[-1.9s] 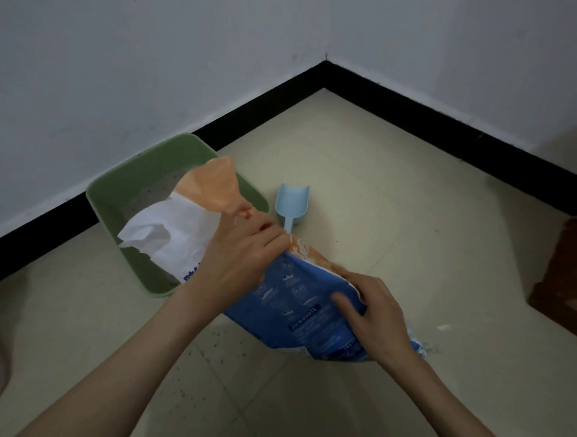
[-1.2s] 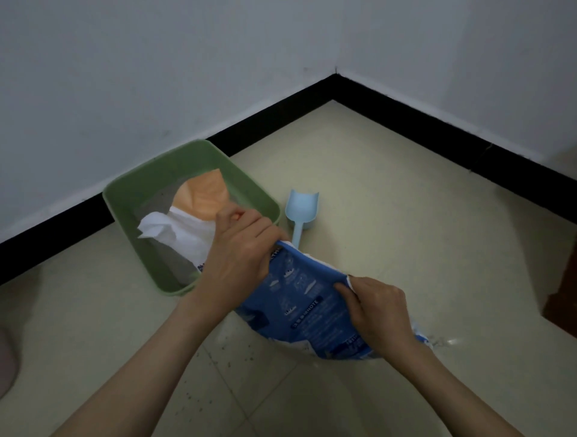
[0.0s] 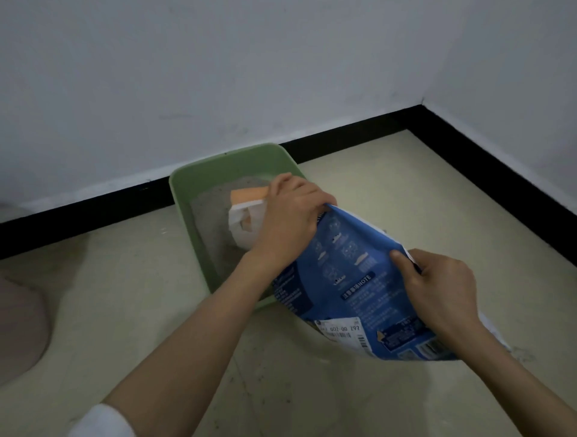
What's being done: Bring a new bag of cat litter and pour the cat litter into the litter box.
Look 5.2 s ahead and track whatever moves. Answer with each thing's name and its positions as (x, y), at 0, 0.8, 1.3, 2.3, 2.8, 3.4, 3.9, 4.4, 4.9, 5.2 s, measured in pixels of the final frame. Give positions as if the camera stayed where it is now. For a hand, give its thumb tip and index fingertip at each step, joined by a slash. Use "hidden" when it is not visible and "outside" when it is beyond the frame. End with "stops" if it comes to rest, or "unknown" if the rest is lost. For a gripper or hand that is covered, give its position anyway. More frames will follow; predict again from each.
blue and white cat litter bag: (341, 281) (355, 276) (411, 256) (420, 263) (375, 288) (367, 309) (334, 317) (355, 316) (387, 341) (388, 344)
left hand: (319, 202)/(331, 205) (319, 192)/(333, 193) (359, 144)/(377, 144) (346, 143)/(372, 142) (324, 207)/(340, 210) (341, 233)/(353, 238) (275, 249)/(277, 228) (311, 186)/(317, 183) (383, 243)/(394, 243) (364, 237)/(377, 234)
right hand: (396, 247)/(413, 282) (403, 236)/(431, 277) (465, 206)/(517, 255) (481, 172)/(531, 231) (415, 235)/(452, 279) (409, 280)/(435, 316) (288, 245)/(292, 223) (340, 218)/(350, 232) (406, 309)/(400, 316) (402, 266)/(378, 254)

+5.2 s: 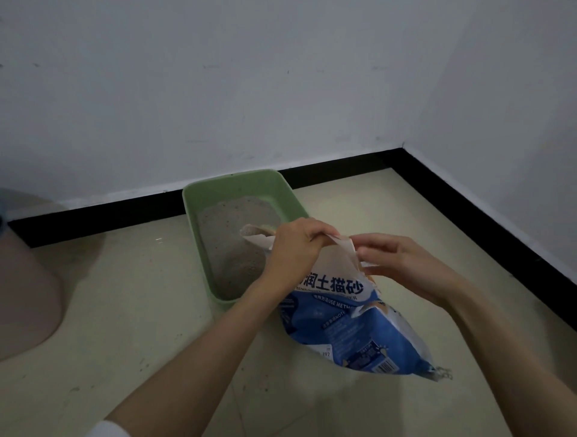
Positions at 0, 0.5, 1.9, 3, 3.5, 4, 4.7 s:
blue and white cat litter bag: (343, 311) (345, 308) (417, 322) (422, 391) outside hidden hidden
left hand: (329, 231)/(339, 230) (311, 230)/(314, 228) (419, 251)/(411, 258) outside outside unknown
right hand: (353, 251)/(339, 244) (377, 256)/(376, 273) (413, 269)/(409, 291) (501, 372)/(534, 400) outside unknown

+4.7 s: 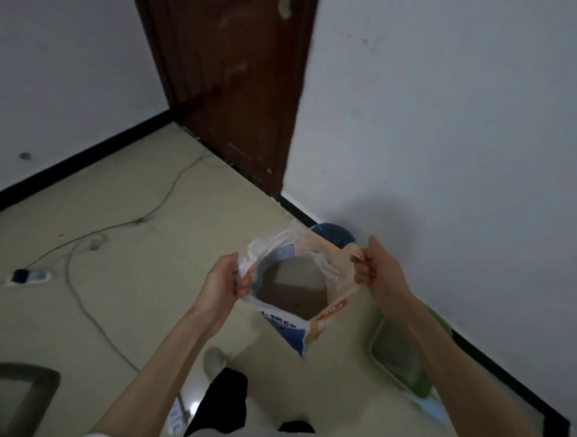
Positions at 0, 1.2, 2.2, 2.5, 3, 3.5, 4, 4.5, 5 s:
blue and white cat litter bag: (298, 287) outside outside outside outside outside outside stops
left hand: (238, 256)/(248, 278) outside outside outside outside outside outside outside outside
right hand: (367, 236)/(359, 262) outside outside outside outside outside outside outside outside

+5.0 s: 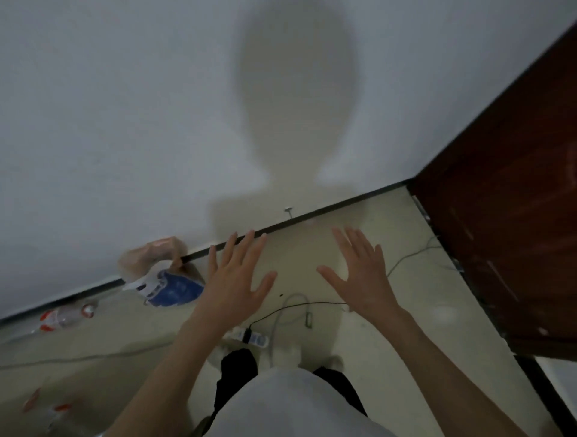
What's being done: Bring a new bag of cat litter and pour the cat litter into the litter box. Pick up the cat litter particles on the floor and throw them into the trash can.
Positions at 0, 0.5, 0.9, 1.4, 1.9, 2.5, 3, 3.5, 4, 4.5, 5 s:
left hand: (274, 272)/(263, 230) outside outside outside outside outside outside outside outside outside outside
right hand: (318, 262)/(336, 224) outside outside outside outside outside outside outside outside outside outside

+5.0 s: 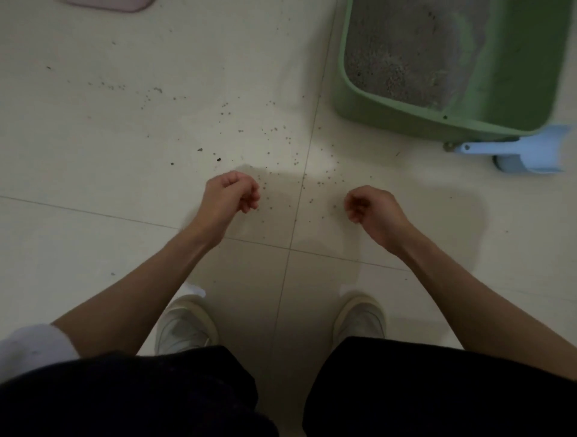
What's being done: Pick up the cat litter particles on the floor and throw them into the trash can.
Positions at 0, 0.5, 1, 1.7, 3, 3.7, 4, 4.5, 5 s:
pinch of gray litter granules: (252, 197) (266, 207) (247, 202) (251, 207) hidden (246, 196) (247, 192) (248, 184) (249, 176)
pinch of gray litter granules: (355, 208) (339, 205) (339, 209) (327, 217) hidden (317, 201) (323, 196) (334, 186) (345, 177)
left hand: (248, 191)/(256, 191) (273, 207)/(265, 202) (249, 195)/(253, 195) (259, 207)/(254, 209) (269, 242)/(261, 235) (256, 195)/(253, 191) (272, 194)/(257, 184) (265, 180)/(262, 182) (250, 169)/(247, 172)
right hand: (352, 197)/(347, 204) (332, 202)/(335, 203) (329, 208)/(327, 209) (325, 212)/(319, 211) (304, 220)/(311, 216) (308, 201)/(314, 193) (307, 197)/(309, 198) (320, 183)/(319, 190) (336, 177)/(334, 180)

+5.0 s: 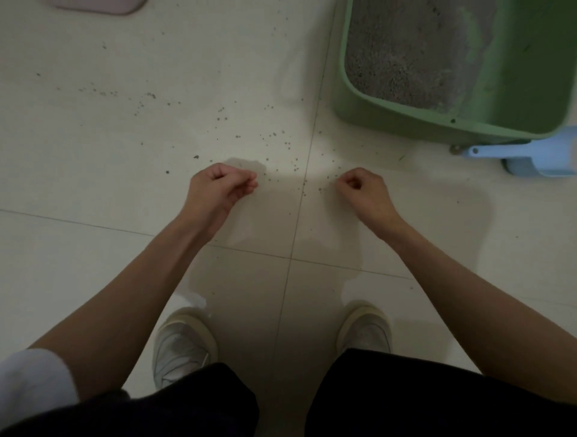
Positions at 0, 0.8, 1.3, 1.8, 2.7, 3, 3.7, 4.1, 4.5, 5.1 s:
pinch of gray litter granules: (247, 185) (276, 174) (277, 168) (278, 160) (277, 165) (277, 167) (274, 166) (272, 166) (270, 165) (276, 152)
pinch of gray litter granules: (347, 183) (356, 194) (358, 190) (359, 185) (355, 189) (342, 183) (344, 182) (347, 175) (350, 168) (352, 170)
left hand: (247, 177)/(245, 180) (284, 173)/(276, 173) (303, 165)/(294, 165) (281, 150)/(284, 148) (304, 184)/(303, 186) (279, 162)/(274, 160) (310, 177)/(304, 175) (299, 166)/(296, 170) (273, 158)/(281, 152) (302, 155)/(295, 157)
right hand: (337, 183)/(336, 186) (354, 186)/(348, 185) (336, 186)/(344, 180) (358, 178)/(358, 176) (350, 181)/(350, 176) (331, 182)/(332, 181) (340, 175)/(334, 174) (328, 174)/(329, 178) (344, 167)/(337, 169) (335, 161)/(336, 167)

